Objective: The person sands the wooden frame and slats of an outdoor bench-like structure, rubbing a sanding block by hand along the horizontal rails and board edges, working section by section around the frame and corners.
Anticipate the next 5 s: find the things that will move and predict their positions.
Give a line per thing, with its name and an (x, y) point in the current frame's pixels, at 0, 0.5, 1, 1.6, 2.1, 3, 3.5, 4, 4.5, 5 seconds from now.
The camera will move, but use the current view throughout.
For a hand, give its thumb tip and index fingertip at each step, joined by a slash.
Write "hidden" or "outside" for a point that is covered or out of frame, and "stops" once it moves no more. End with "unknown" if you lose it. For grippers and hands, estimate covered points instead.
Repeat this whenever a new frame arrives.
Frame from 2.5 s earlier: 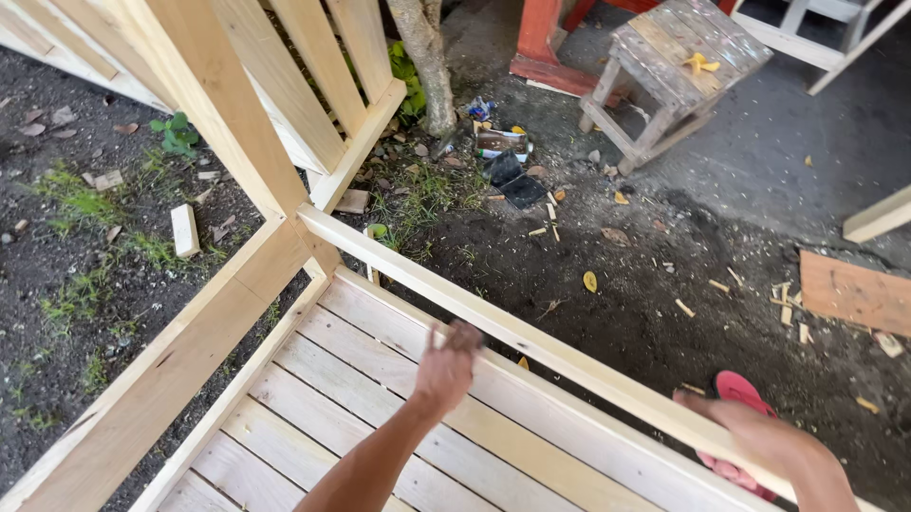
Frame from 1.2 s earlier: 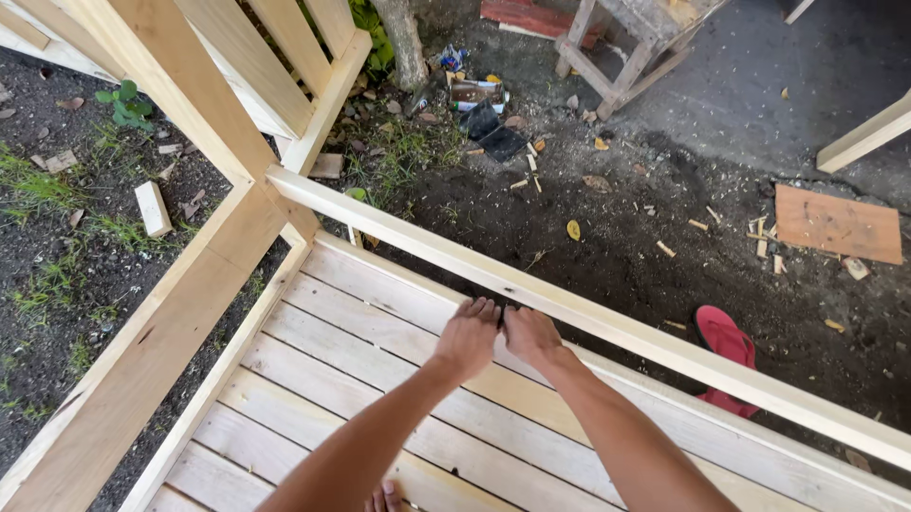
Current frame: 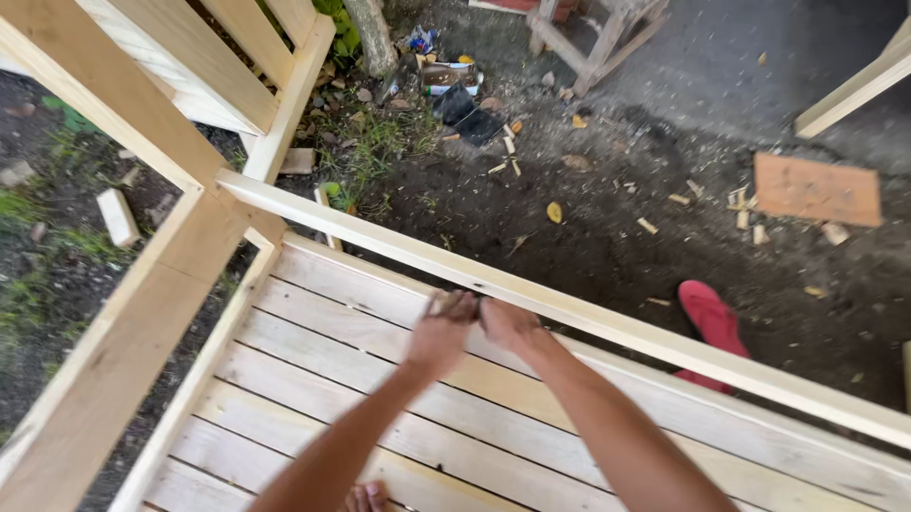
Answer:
folded black sandpaper: (467, 303) (445, 298) (436, 284) (445, 299) (423, 289) hidden hidden hidden hidden hidden
left hand: (453, 321)/(468, 295) (445, 319)/(460, 290) (440, 308)/(440, 284) (454, 305)/(451, 305) (431, 308)/(433, 297) (437, 294)/(437, 290) (425, 297)/(432, 297) (423, 292)/(424, 296) (435, 287)/(435, 289) (450, 295)/(449, 297)

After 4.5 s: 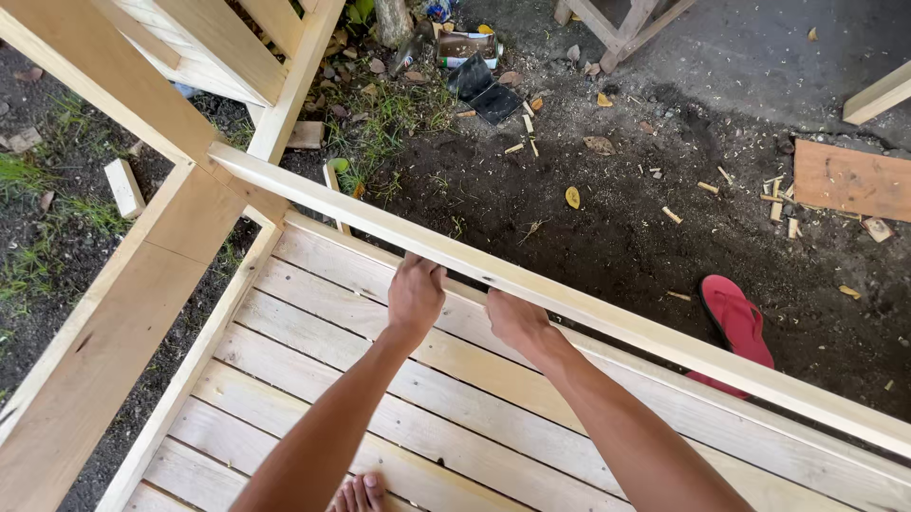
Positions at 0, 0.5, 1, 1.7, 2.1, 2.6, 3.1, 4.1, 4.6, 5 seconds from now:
left hand: (444, 272)/(444, 274) (459, 281)/(458, 283) (444, 273)/(444, 279) (456, 280)/(456, 293) (452, 282)/(457, 291) (481, 294)/(482, 290) (479, 301)/(484, 298) (462, 288)/(458, 295) (458, 274)/(459, 288) (478, 302)/(476, 298)
right hand: (503, 317)/(502, 316) (498, 312)/(496, 312) (502, 314)/(498, 308) (495, 313)/(498, 306) (496, 309)/(497, 313) (496, 314)/(502, 305) (496, 323)/(533, 328) (519, 309)/(521, 302) (538, 294)/(538, 293) (545, 299)/(546, 304)

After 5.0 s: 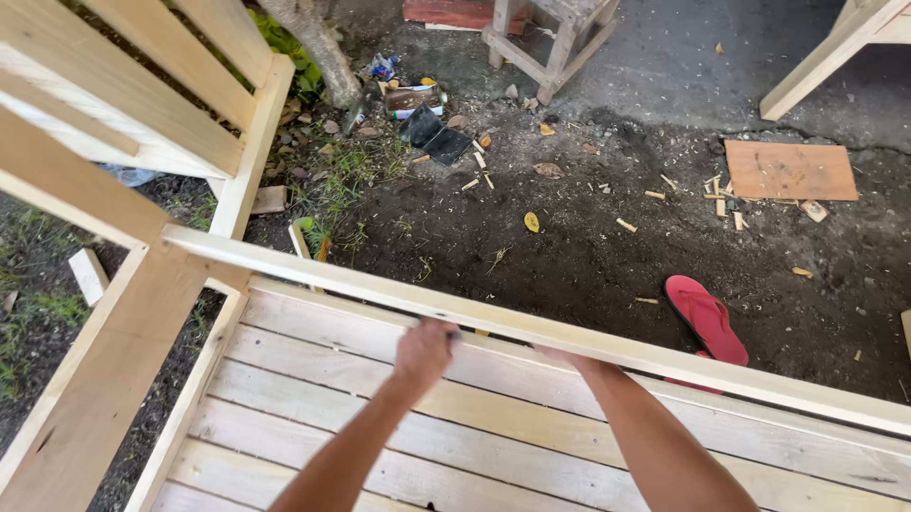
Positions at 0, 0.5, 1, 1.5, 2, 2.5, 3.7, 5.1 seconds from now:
folded black sandpaper: (451, 336) (426, 316) (388, 297) (394, 297) (385, 291) (414, 303) (363, 302) hidden
left hand: (455, 338)/(453, 334) (427, 307)/(426, 300) (396, 299)/(393, 297) (397, 300)/(400, 305) (385, 305)/(396, 306) (416, 303)/(418, 304) (377, 307)/(377, 308) (359, 311)/(362, 319)
right hand: (521, 325)/(524, 329) (449, 325)/(452, 324) (441, 334)/(448, 327) (440, 335)/(457, 321) (458, 330)/(457, 333) (459, 331)/(450, 332) (436, 339)/(444, 329) (419, 340)/(426, 316)

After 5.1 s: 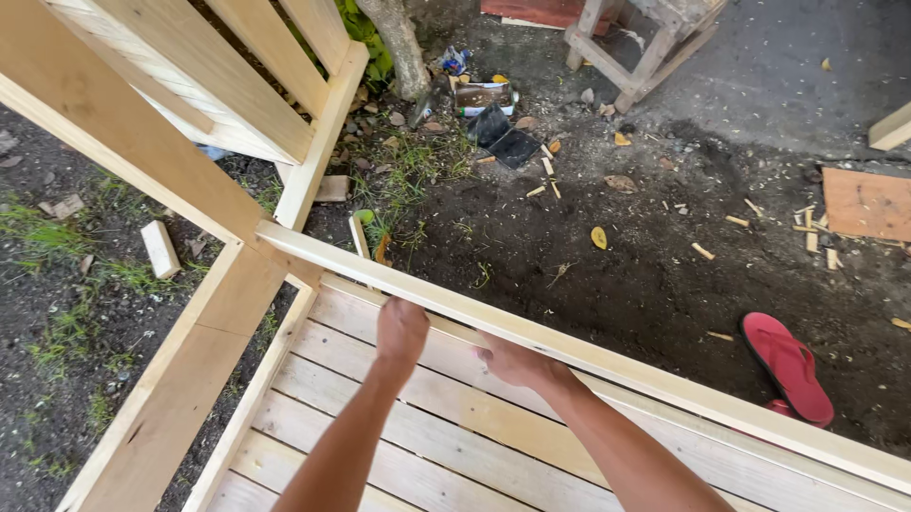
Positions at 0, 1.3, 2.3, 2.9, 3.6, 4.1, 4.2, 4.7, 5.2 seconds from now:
folded black sandpaper: hidden (421, 323) hidden (430, 323) (397, 313) (372, 302) (381, 303) hidden hidden
left hand: (414, 311)/(416, 320) (424, 316)/(427, 315) (424, 298)/(422, 304) (429, 314)/(425, 322) (397, 308)/(394, 319) (375, 302)/(370, 305) (378, 293)/(375, 304) (401, 294)/(400, 301) (409, 297)/(406, 304)

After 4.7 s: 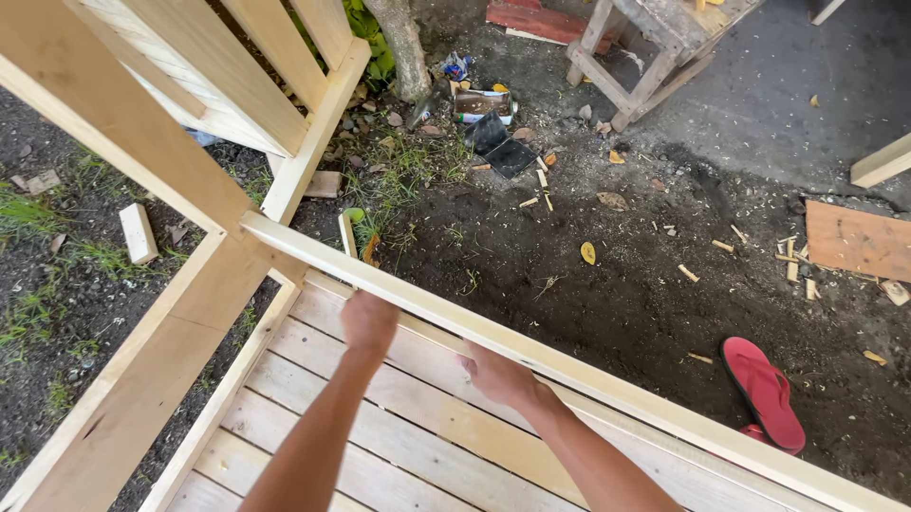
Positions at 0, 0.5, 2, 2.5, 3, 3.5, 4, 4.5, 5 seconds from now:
folded black sandpaper: hidden hidden hidden hidden hidden (343, 297) (339, 304) (381, 358) (381, 358)
left hand: (386, 296)/(385, 303) (394, 300)/(391, 306) (397, 309)/(397, 315) (407, 317)/(410, 313) (383, 295)/(378, 294) (340, 291)/(340, 285) (348, 304)/(353, 295) (329, 320)/(325, 277) (336, 325)/(331, 294)

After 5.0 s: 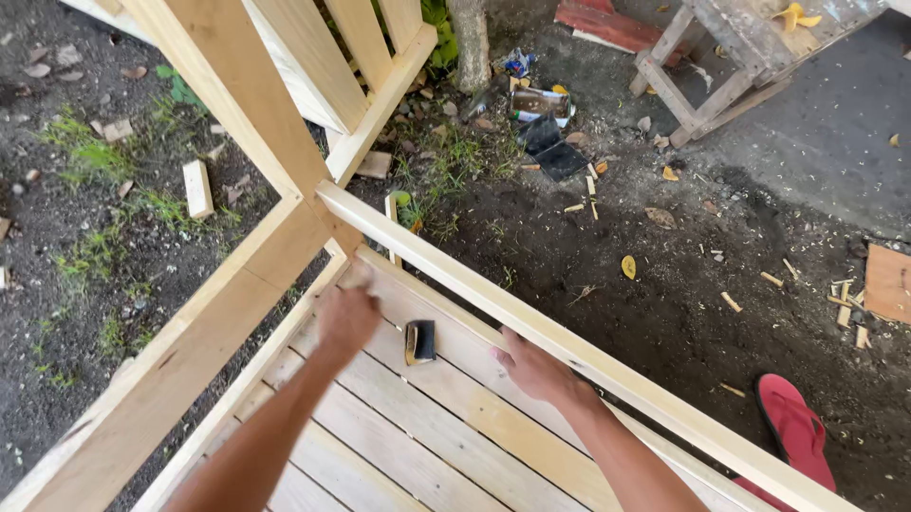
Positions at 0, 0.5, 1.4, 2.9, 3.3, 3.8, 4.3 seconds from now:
folded black sandpaper: (420, 341) (420, 341) (419, 338) (473, 378) (478, 386) (416, 323) (392, 273)
left hand: (372, 301)/(370, 271) (453, 369)/(454, 313) (426, 344)/(405, 319) (465, 358)/(461, 361) (480, 383)/(470, 373) (420, 328)/(413, 322) (392, 281)/(399, 266)
right hand: (494, 349)/(506, 323) (500, 356)/(517, 332) (501, 356)/(515, 331) (480, 369)/(469, 362) (481, 373)/(478, 380) (494, 350)/(492, 343) (514, 378)/(525, 337)

